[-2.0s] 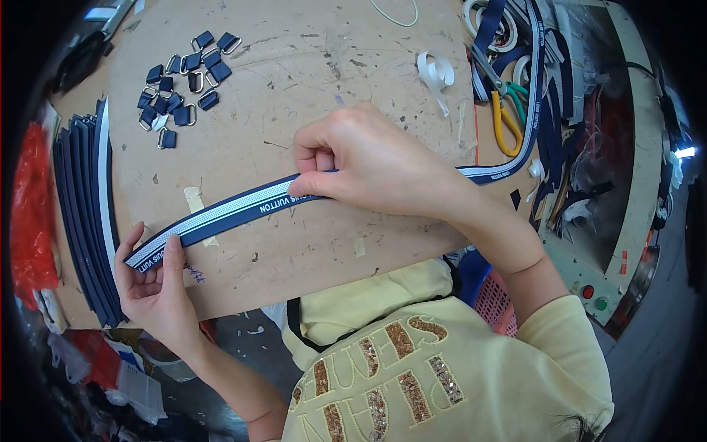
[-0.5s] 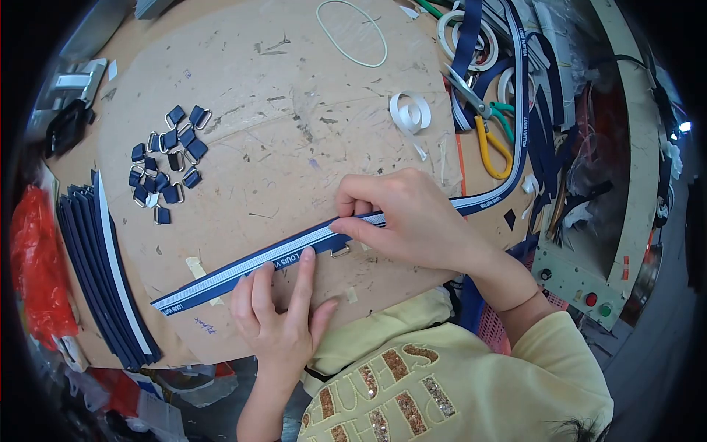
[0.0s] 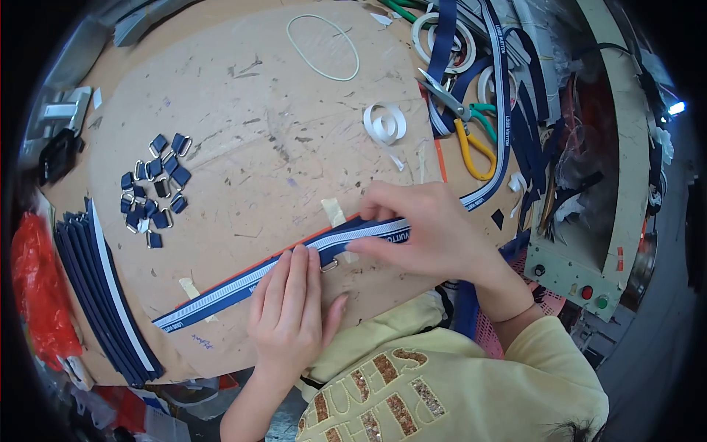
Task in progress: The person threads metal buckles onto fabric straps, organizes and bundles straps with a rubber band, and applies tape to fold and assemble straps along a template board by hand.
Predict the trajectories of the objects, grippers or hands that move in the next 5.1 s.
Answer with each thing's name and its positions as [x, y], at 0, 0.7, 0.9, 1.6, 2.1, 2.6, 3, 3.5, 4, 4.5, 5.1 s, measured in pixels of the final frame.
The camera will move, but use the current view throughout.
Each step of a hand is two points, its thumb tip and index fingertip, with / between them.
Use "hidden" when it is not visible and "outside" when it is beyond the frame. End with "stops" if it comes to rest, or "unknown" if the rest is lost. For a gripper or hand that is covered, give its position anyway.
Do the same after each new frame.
navy and white striped lettered strap: [337, 238] [332, 263] [339, 282] [346, 270] stops
metal buckle with navy tab: [328, 264] [332, 281] [341, 300] stops
left hand: [340, 293]/[315, 254] [311, 293]/[308, 275] [286, 318]/[277, 297] [214, 349]/[169, 328] [202, 330]/[177, 304] [164, 333]/[148, 312] [201, 310]/[192, 290] [188, 327]/[179, 310] [163, 338]/[155, 324] [99, 360]/[93, 352] [76, 326]/[79, 332]
right hand: [366, 232]/[374, 222] [381, 251]/[385, 242] [374, 237]/[363, 223] [395, 221]/[376, 205] [380, 234]/[348, 228] [501, 106]/[495, 92] [520, 78]/[517, 66] [440, 53]/[433, 41] [428, 14]/outside outside outside

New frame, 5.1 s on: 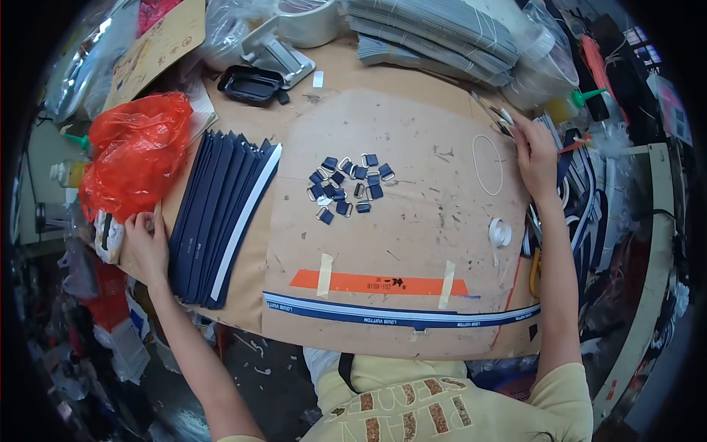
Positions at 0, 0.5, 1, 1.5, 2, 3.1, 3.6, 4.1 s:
beige masking tape roll: hidden [145, 234] [161, 248] [165, 246] [401, 283] [506, 222] [474, 234] [456, 273]
clear plastic bag: hidden hidden [170, 225] [185, 216] [439, 267] [522, 252] [495, 266] [568, 256]
short orange template strip with tape: [572, 146] [574, 160] [574, 163] [567, 163] [557, 163] stops
silver-white pen: [506, 118] [510, 140] [513, 156] [516, 168] [509, 182] stops
left hand: [157, 212]/[152, 218] [125, 230]/[133, 225] [131, 254]/[140, 229] [137, 257]/[147, 233] [353, 266]/[380, 251] [319, 199]/[319, 176] [430, 266]/[435, 239] [446, 249]/[445, 215]
right hand: [517, 132]/[514, 120] [515, 151]/[515, 137] [517, 163]/[519, 148] [536, 187]/[541, 169] [525, 286]/[527, 268] [523, 231]/[519, 229] [499, 241]/[498, 237] [583, 246]/[580, 240]

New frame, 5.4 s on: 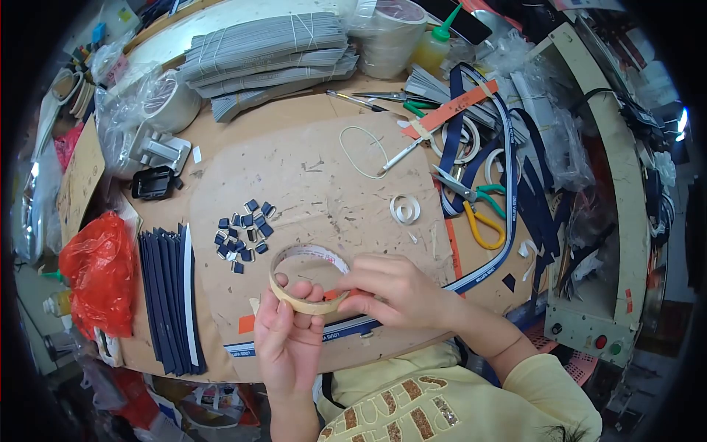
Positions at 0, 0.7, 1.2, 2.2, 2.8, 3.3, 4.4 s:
beige masking tape roll: [310, 278] [314, 277] [298, 285] [262, 301] [236, 318] [250, 345] [202, 290]
left hand: [284, 305]/[288, 284] [352, 315]/[347, 299] [342, 313]/[334, 297] [289, 335]/[276, 302] [261, 342]/[248, 324] [267, 369]/[265, 356] [309, 361]/[297, 338]
right hand: [353, 296]/[338, 288] [352, 301]/[344, 284] [336, 305]/[332, 296] [316, 299]/[320, 312] [296, 349]/[303, 362] [303, 365]/[305, 375] [322, 340]/[318, 340]

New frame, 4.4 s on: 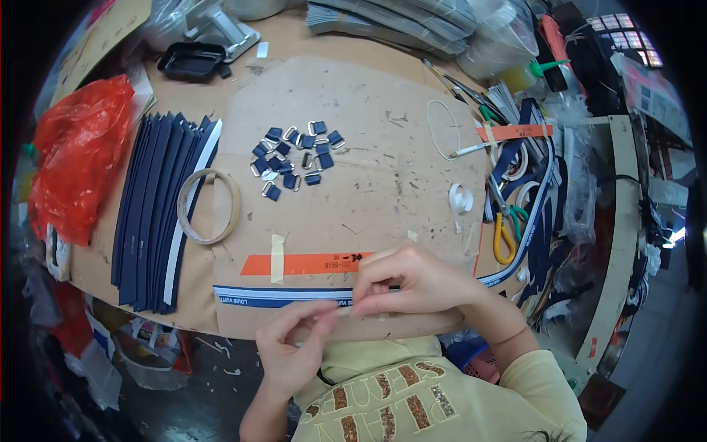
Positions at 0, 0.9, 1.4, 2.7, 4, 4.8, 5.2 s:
beige masking tape roll: [209, 206] [209, 206] [209, 206] [209, 206] [260, 246] [282, 267] [256, 262]
left hand: [329, 327]/[322, 296] [296, 329]/[284, 310] [303, 317]/[293, 295] [297, 308]/[287, 288] [282, 300]/[291, 290] [301, 313]/[307, 288] [298, 307]/[288, 273]
right hand: [366, 306]/[362, 305] [283, 260]/[289, 260] [283, 253]/[291, 251] [280, 260]/[290, 261] [296, 289]/[292, 261] [317, 297]/[323, 295] [323, 313]/[328, 297]

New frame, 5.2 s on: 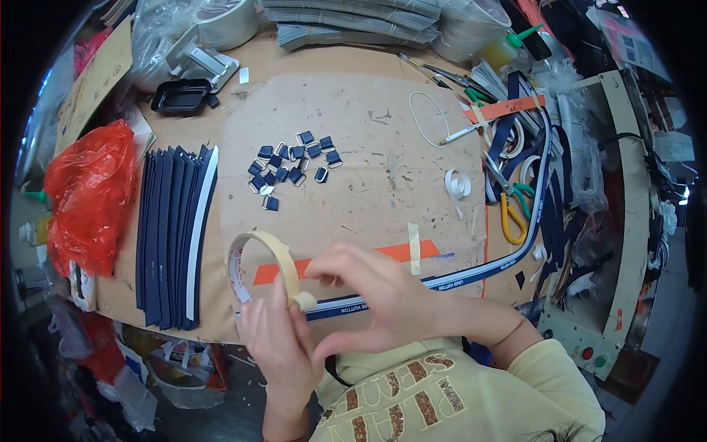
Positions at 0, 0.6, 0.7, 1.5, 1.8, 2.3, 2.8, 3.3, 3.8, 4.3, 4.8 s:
navy and white striped lettered strap: [442, 283] [442, 283] [442, 283] [442, 283] [442, 283] [442, 283] [442, 283] [442, 283] [442, 283] [442, 283] [402, 293]
beige masking tape roll: [263, 271] [282, 284] [277, 290] [223, 239] stops
left hand: [302, 307]/[288, 276] [309, 317]/[310, 291] [305, 322]/[306, 295] [265, 258]/[250, 231] [410, 303]/[422, 300] [432, 308]/[431, 298] [419, 303]/[419, 281] [426, 298]/[419, 272] [418, 301]/[417, 269] [391, 300]/[392, 272] [305, 321]/[302, 305]
right hand: [319, 309]/[320, 293] [344, 293]/[337, 291] [347, 299]/[343, 299] [449, 265]/[441, 260] [443, 272]/[433, 269] [441, 251]/[444, 252] [423, 243]/[426, 241] [425, 236]/[431, 228] [424, 239]/[429, 231] [437, 229]/[439, 225] [421, 288]/[424, 276]

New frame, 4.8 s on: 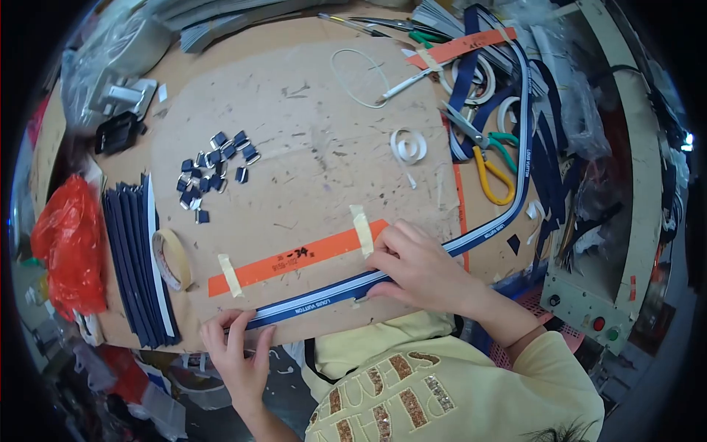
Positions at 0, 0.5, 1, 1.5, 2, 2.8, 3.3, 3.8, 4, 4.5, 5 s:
navy and white striped lettered strap: [353, 287] [358, 286] [381, 272] [375, 278] [390, 271] [342, 285] [302, 304] [302, 319] [396, 333] [435, 311] [384, 258]
left hand: [262, 326]/[253, 312] [329, 314]/[329, 303] [368, 288]/[369, 280] [347, 298]/[351, 292] [356, 297]/[367, 284] [338, 324]/[347, 306] [316, 351]/[320, 334] [272, 290]/[259, 249] [359, 269]/[359, 226] [374, 241]/[364, 205] [362, 342]/[360, 295]
right hand: [378, 278]/[379, 265] [401, 270]/[412, 254] [394, 287]/[402, 284] [403, 280]/[410, 274] [410, 268]/[416, 264] [369, 282]/[370, 278] [333, 298]/[332, 287] [344, 312]/[340, 294] [383, 229]/[374, 195] [396, 190]/[399, 183] [463, 86]/[478, 57]

